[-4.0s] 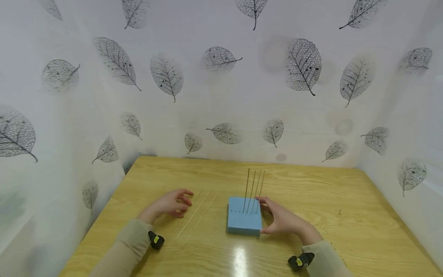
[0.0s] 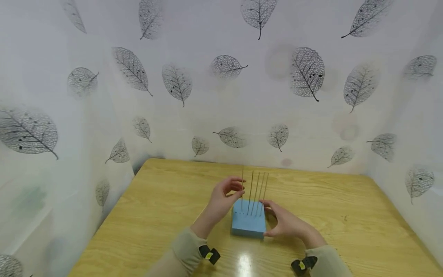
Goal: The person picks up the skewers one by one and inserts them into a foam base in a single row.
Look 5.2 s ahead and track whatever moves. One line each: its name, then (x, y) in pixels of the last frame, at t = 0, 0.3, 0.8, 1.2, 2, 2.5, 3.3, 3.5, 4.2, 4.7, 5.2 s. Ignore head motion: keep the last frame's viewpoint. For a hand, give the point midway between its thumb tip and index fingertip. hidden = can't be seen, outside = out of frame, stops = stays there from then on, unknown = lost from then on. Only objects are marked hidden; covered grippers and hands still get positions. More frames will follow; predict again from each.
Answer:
left hand: (244, 187) (246, 188) (247, 190) (248, 193) (248, 192) (235, 185) (198, 192) (199, 196) (202, 206) (203, 210) (201, 211)

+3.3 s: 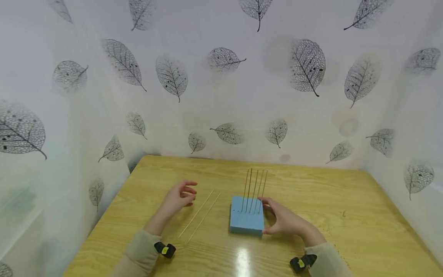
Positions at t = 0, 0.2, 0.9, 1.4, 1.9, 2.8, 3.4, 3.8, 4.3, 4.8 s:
thin wooden skewer: (195, 215) (195, 215) (195, 215) (195, 214) (194, 215) (195, 202) (214, 186) (223, 184) (236, 187) (239, 189)
left hand: (195, 190) (196, 194) (199, 204) (200, 209) (198, 209) (198, 193) (215, 184) (224, 185) (237, 187) (239, 189)

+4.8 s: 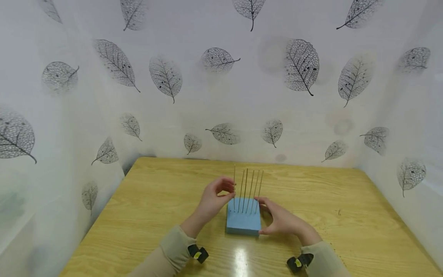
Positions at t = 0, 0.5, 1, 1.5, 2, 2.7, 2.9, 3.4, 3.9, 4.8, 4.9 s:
left hand: (235, 190) (237, 193) (237, 194) (234, 193) (212, 192) (199, 206) (201, 211) (202, 215) (199, 216) (199, 211) (199, 209)

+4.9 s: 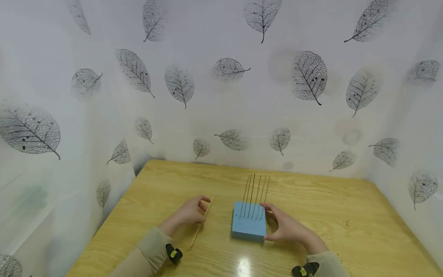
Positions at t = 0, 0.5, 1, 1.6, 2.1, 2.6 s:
thin wooden skewer: (202, 223) (216, 194) (233, 189) (237, 192) stops
left hand: (207, 211) (218, 193) (234, 191) (238, 194) (240, 197) (240, 199)

